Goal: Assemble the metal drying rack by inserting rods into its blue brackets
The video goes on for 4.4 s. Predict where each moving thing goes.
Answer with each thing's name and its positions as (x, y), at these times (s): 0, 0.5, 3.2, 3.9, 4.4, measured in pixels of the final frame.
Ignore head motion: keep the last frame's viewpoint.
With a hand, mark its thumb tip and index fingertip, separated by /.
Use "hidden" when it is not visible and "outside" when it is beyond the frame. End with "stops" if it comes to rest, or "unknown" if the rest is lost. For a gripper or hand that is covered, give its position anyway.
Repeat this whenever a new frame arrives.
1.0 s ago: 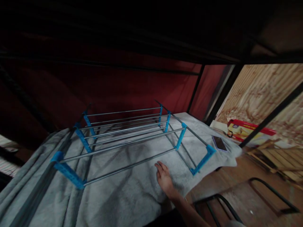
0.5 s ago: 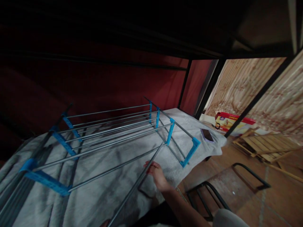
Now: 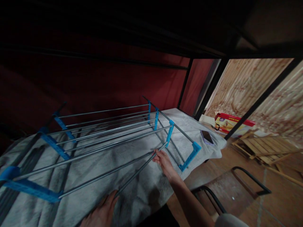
metal rod: (134, 175) (133, 171) (128, 164) (121, 167) (120, 168)
left hand: (110, 203)/(116, 192) (113, 191)/(117, 184) (120, 174)/(124, 164) outside (36, 217)/(39, 205)
right hand: (157, 151)/(156, 153) (157, 149)/(158, 152) (49, 208)/(58, 199) (52, 202)/(59, 200) (52, 201)/(58, 202)

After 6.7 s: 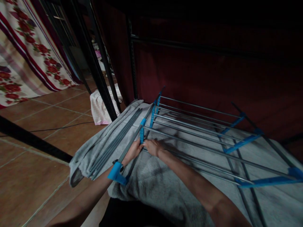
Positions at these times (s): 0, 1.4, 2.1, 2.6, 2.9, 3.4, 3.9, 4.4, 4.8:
left hand: (145, 144)/(146, 139) (144, 142)/(145, 139) (142, 148)/(143, 144) (142, 150)/(142, 149) (142, 149)/(142, 149) (143, 150)/(143, 150) (144, 151)/(144, 151) stops
right hand: (144, 145)/(143, 146) (159, 149)/(156, 148) (164, 166)/(160, 158) (158, 155)/(155, 152) (157, 154)/(155, 151) (158, 155)/(155, 152) (159, 156)/(156, 152) stops

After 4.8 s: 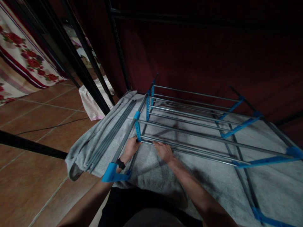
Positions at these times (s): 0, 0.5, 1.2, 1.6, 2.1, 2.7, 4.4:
metal rod: (182, 151) (183, 152) (183, 152) (184, 153) (186, 149) (188, 149) (185, 142)
right hand: (156, 147)/(151, 143) (155, 147)/(152, 144) (155, 147)/(152, 144) (155, 146)/(151, 144) (155, 147)/(152, 145) (155, 146)/(153, 144) (167, 126)/(164, 127)

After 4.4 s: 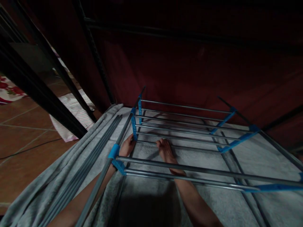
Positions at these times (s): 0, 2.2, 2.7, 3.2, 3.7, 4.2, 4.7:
right hand: (160, 146)/(156, 147) (156, 144)/(151, 140) (155, 143)/(151, 139) (156, 143)/(151, 140) (155, 142)/(152, 140) (156, 142)/(152, 143) (156, 143)/(152, 143)

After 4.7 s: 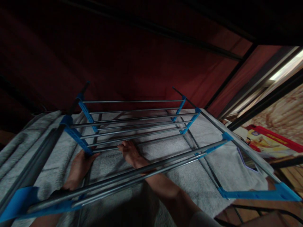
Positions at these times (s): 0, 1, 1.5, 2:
right hand: (121, 149)/(117, 151) (122, 150)/(115, 152) (121, 150)/(118, 149) (123, 161)/(116, 161)

